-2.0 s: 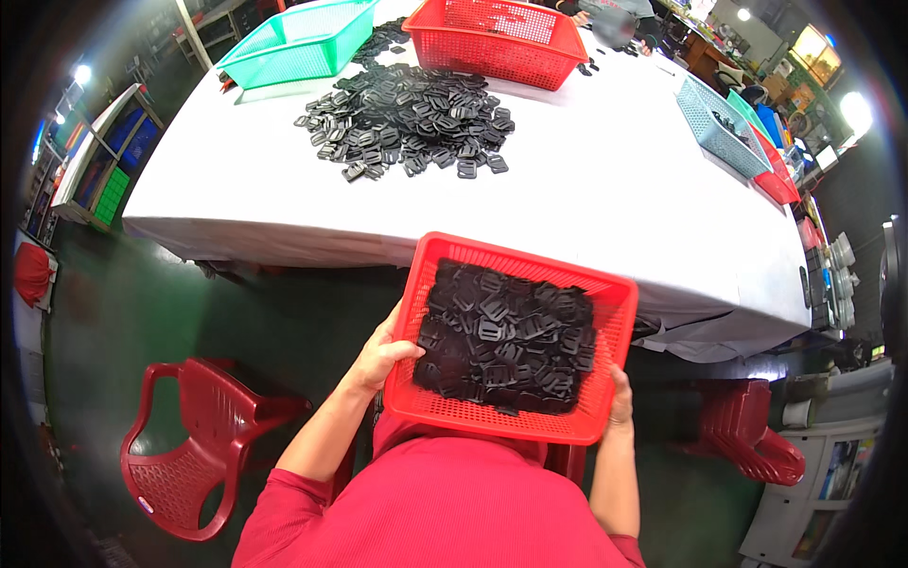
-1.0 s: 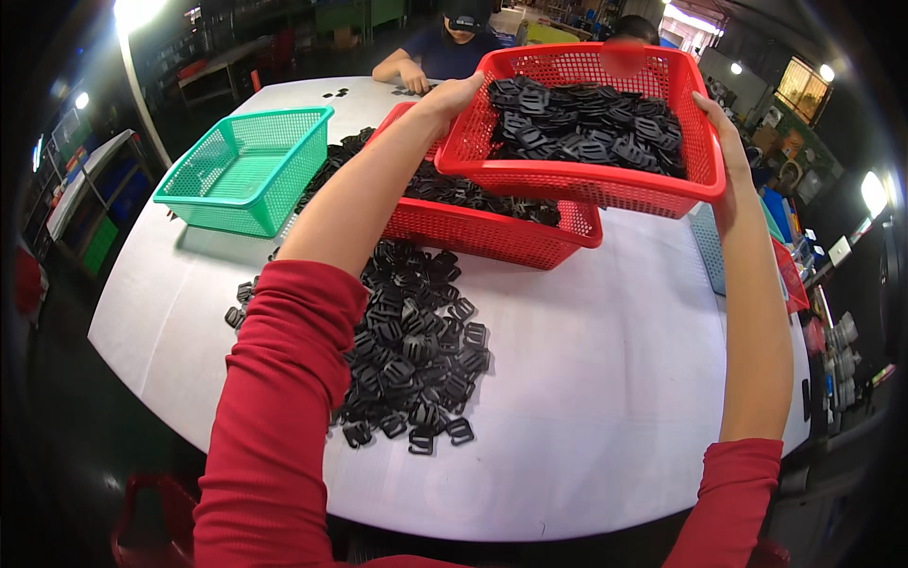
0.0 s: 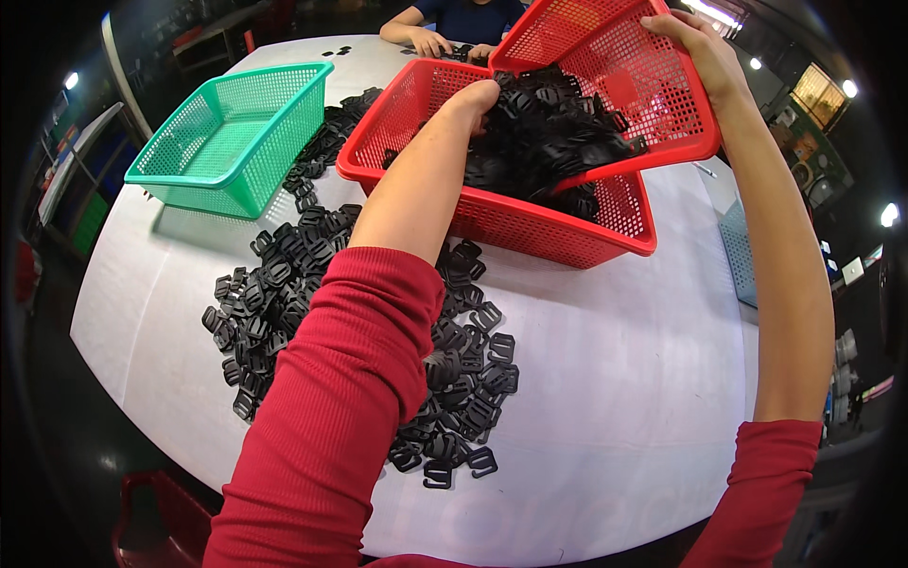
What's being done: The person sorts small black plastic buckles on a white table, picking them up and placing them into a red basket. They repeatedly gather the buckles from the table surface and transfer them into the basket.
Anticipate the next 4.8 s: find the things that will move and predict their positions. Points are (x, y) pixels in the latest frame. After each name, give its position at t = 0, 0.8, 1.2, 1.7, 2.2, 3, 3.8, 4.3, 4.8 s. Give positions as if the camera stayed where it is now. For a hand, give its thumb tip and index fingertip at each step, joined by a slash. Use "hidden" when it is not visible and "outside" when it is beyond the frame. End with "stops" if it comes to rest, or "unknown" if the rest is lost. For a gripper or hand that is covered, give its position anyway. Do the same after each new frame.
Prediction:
red plastic basket: (603, 92) hidden outside (451, 560) (448, 564) outside stops
black plastic buckle: hidden hidden hidden hidden hidden hidden (441, 513) (447, 519) (461, 519)
left hand: (500, 91)/(515, 102) (475, 51)/(445, 41) outside (371, 558)/(368, 536) (263, 373)/(233, 345) (480, 459)/(491, 435) (388, 522)/(408, 517) (412, 524)/(426, 511) (448, 529)/(464, 515)

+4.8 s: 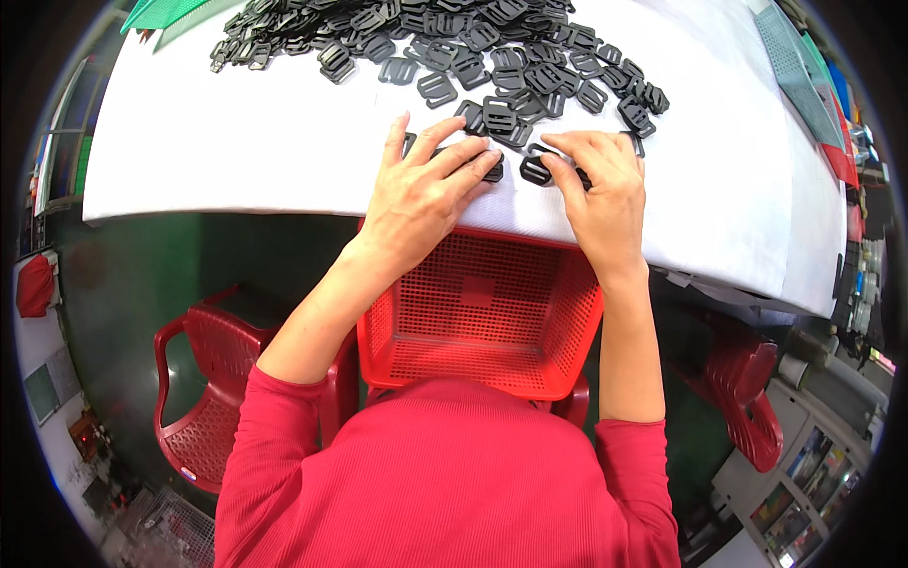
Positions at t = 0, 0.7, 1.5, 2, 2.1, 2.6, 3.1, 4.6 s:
black plastic buckle: (491, 166) (447, 163) (447, 163) (447, 163) (447, 163) (451, 165) (455, 168) hidden
black plastic buckle: (538, 168) (492, 160) (492, 160) (492, 160) (492, 160) (492, 160) (492, 160) hidden
black plastic buckle: (582, 176) (590, 175) (590, 175) (541, 169) (538, 173) (538, 173) (538, 173) hidden
black plastic buckle: hidden (631, 184) (596, 179) (583, 187) (581, 189) (567, 198) (566, 197) hidden
black plastic buckle: hidden hidden hidden (468, 115) (468, 115) (505, 135) (507, 134) hidden
black plastic buckle: hidden hidden hidden (509, 109) (509, 109) (558, 139) (565, 161) hidden
left hand: (476, 186)/(494, 153) (495, 149)/(504, 120) (520, 129)/(508, 118) (418, 173)/(424, 133) (435, 171)/(439, 127) (492, 168)/(512, 130) (470, 179)/(475, 123) (445, 180)/(463, 135)
right hand: (541, 160)/(541, 141) (626, 169)/(631, 152) (591, 199)/(603, 173) (534, 172)/(541, 129) (526, 149)/(522, 112) (564, 133)/(557, 113) (548, 172)/(557, 139) (506, 176)/(507, 139)

